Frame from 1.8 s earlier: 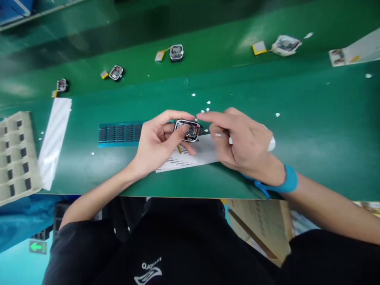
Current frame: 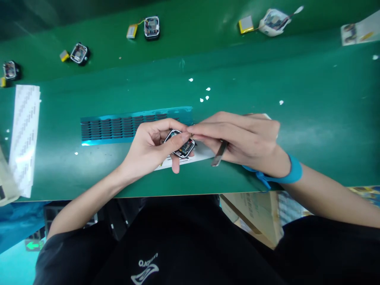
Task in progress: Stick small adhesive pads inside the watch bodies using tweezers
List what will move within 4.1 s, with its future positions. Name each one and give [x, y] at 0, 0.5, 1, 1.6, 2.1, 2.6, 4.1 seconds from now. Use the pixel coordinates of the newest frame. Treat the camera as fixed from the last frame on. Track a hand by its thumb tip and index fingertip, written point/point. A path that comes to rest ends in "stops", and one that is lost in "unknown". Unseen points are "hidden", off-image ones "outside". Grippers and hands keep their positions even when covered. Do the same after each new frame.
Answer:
metal tweezers: [220, 152] [220, 153] [216, 126] [208, 153] [217, 150] [255, 106] [247, 97]
black watch body with battery: [180, 143] [175, 142] [177, 140] [175, 134] [183, 139] [182, 146] [194, 147]
left hand: [210, 136]/[190, 140] [210, 141]/[189, 143] [200, 130]/[187, 134] [184, 128]/[176, 124] [198, 137]/[177, 138] [192, 147]/[191, 148] [199, 161]/[207, 141]
right hand: [196, 135]/[185, 137] [192, 136]/[187, 136] [210, 110]/[198, 106] [199, 131]/[183, 130] [193, 135]/[181, 135] [218, 107]/[198, 136] [206, 116]/[207, 134]

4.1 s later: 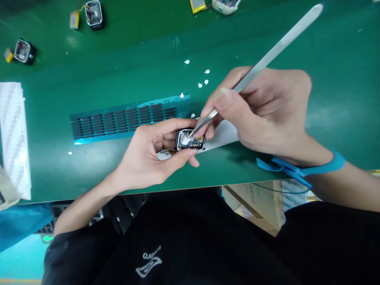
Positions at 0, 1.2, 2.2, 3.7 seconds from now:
metal tweezers: [254, 72] hidden [213, 107] hidden
black watch body with battery: [190, 140] [178, 142] [168, 120] [151, 95]
left hand: [198, 154]/[206, 131] [179, 140]/[194, 134] [165, 121]/[172, 119] [157, 97]/[148, 102]

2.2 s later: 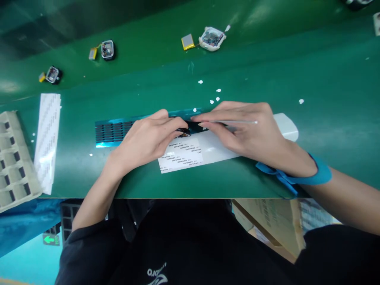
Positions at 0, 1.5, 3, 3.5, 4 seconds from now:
metal tweezers: [226, 122] hidden [252, 143] [236, 139] [218, 133]
black watch body with battery: [183, 131] [169, 111] [172, 107] [103, 74] [103, 74]
black watch body with battery: [107, 50] [107, 50] [107, 50] [83, 58] [127, 79]
left hand: [180, 131]/[186, 130] [175, 111]/[166, 115] [185, 110]/[164, 108] [96, 49]/[81, 45] [130, 75]/[115, 75]

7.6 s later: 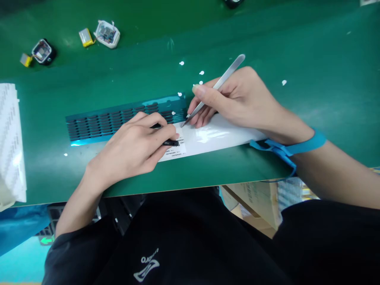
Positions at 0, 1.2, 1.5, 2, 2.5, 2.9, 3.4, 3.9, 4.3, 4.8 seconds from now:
metal tweezers: [214, 89] [242, 78] [241, 77] [234, 83] [209, 94] [207, 104] [257, 84] [217, 150] [203, 149] [209, 151]
black watch body with battery: [170, 141] [184, 137] [185, 136] [183, 140] [152, 126] [165, 127] [151, 109] [131, 90] [140, 103] [147, 102]
left hand: [169, 141]/[174, 139] [190, 152]/[196, 121] [193, 150]/[199, 120] [186, 143]/[196, 128] [159, 128]/[163, 127] [167, 128]/[169, 126] [148, 105]/[155, 102] [137, 88]/[124, 104] [145, 99]/[129, 118] [156, 99]/[140, 112]
right hand: [188, 93]/[191, 119] [204, 84]/[198, 113] [201, 84]/[200, 113] [200, 89]/[197, 119] [184, 101]/[188, 123] [184, 112]/[176, 120] [209, 84]/[190, 71] [191, 131]/[171, 128] [188, 139]/[166, 134] [188, 138]/[164, 138]

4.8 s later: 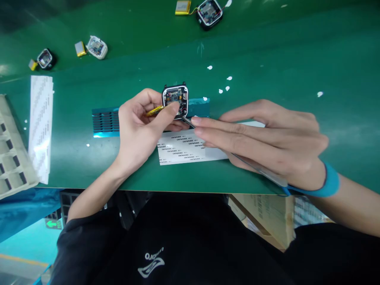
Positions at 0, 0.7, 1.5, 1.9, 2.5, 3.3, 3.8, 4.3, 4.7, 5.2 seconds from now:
metal tweezers: [237, 157] [250, 147] [264, 144] [262, 142] [281, 128] [260, 159] [267, 160] [264, 153] [262, 146] [272, 141]
black watch body with battery: [175, 102] [180, 102] [182, 99] [184, 99] [182, 104] [181, 109] [184, 109] [185, 106] [179, 105] [179, 107]
left hand: [185, 100]/[167, 111] [194, 100]/[167, 112] [185, 104]/[179, 105] [189, 100]/[178, 108] [192, 99]/[172, 116] [184, 106]/[170, 121] [196, 103]/[170, 123] [199, 102]/[180, 110] [197, 103]/[174, 113] [196, 102]/[173, 111]
right hand: [212, 141]/[191, 138] [214, 134]/[196, 129] [214, 129]/[209, 113] [212, 128]/[208, 117] [220, 124]/[204, 122] [222, 138]/[202, 145] [221, 142]/[200, 140] unknown

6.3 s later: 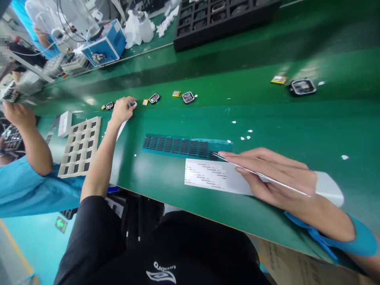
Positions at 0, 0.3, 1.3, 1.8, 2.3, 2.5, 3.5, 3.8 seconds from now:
metal tweezers: [261, 175] [258, 175] [254, 176] [255, 176] [253, 178] [246, 175] [247, 178] [244, 173]
white watch body with battery: [132, 105] [137, 123] [137, 125] stops
black watch body with battery: [188, 97] [188, 97] [176, 99] [234, 154] [226, 152] [226, 152] [227, 156] [224, 158]
left hand: [133, 107]/[136, 102] [135, 123]/[145, 122] [177, 102]/[174, 95] [235, 157]/[231, 149] [227, 160]/[241, 146] [226, 162]/[242, 143] [227, 164]/[245, 148] [226, 162]/[245, 150]
right hand: [235, 164]/[223, 155] [236, 165]/[225, 155] [246, 160]/[224, 150] [237, 155]/[236, 155] [237, 156]/[234, 152] [246, 159]/[232, 151] [248, 159]/[231, 153] [243, 158]/[229, 156]

